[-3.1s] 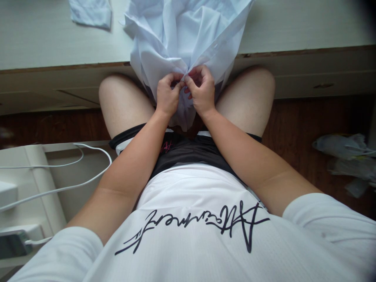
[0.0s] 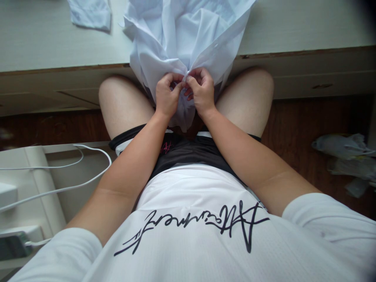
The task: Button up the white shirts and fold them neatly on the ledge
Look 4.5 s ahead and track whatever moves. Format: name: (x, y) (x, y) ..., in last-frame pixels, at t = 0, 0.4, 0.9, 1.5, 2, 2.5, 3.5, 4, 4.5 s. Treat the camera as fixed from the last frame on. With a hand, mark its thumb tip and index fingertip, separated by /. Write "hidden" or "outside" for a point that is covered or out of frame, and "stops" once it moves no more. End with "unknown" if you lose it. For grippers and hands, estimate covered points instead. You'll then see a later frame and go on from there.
white button-up shirt: (185, 48) (186, 48) (183, 40) (184, 41) (182, 40) (181, 44) stops
left hand: (187, 79)/(184, 81) (188, 80)/(184, 81) (182, 78)/(182, 77) (182, 77)/(182, 75) (181, 73)/(180, 78) (180, 72)/(178, 80) stops
right hand: (185, 72)/(185, 75) (186, 73)/(185, 75) (183, 73)/(185, 79) (184, 75)/(183, 78) (182, 79)/(181, 83) (181, 80)/(180, 84) (183, 75)/(183, 82) stops

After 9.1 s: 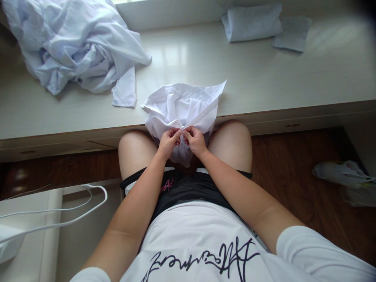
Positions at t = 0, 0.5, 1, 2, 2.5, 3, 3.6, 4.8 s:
left hand: (183, 130)/(182, 132) (180, 129)/(179, 131) (181, 130)/(178, 130) (186, 136)/(183, 131) (190, 137)/(187, 135) (183, 131)/(180, 136) (181, 129)/(179, 137) (179, 131)/(177, 135)
right hand: (182, 130)/(184, 134) (181, 131)/(183, 134) (182, 131)/(183, 134) (186, 127)/(190, 127) (189, 125)/(191, 129) (186, 127)/(189, 127) (188, 125)/(188, 131) (186, 127)/(189, 130)

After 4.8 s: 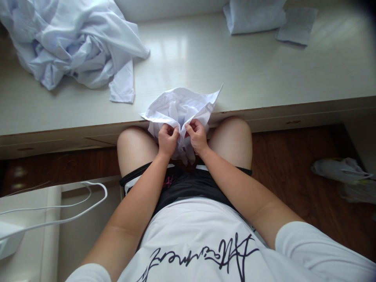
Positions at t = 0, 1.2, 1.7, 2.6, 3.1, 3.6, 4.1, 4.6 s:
right hand: (185, 123)/(188, 126) (179, 129)/(180, 132) (180, 128)/(181, 130) (182, 128)/(180, 128) (182, 128)/(183, 130) stops

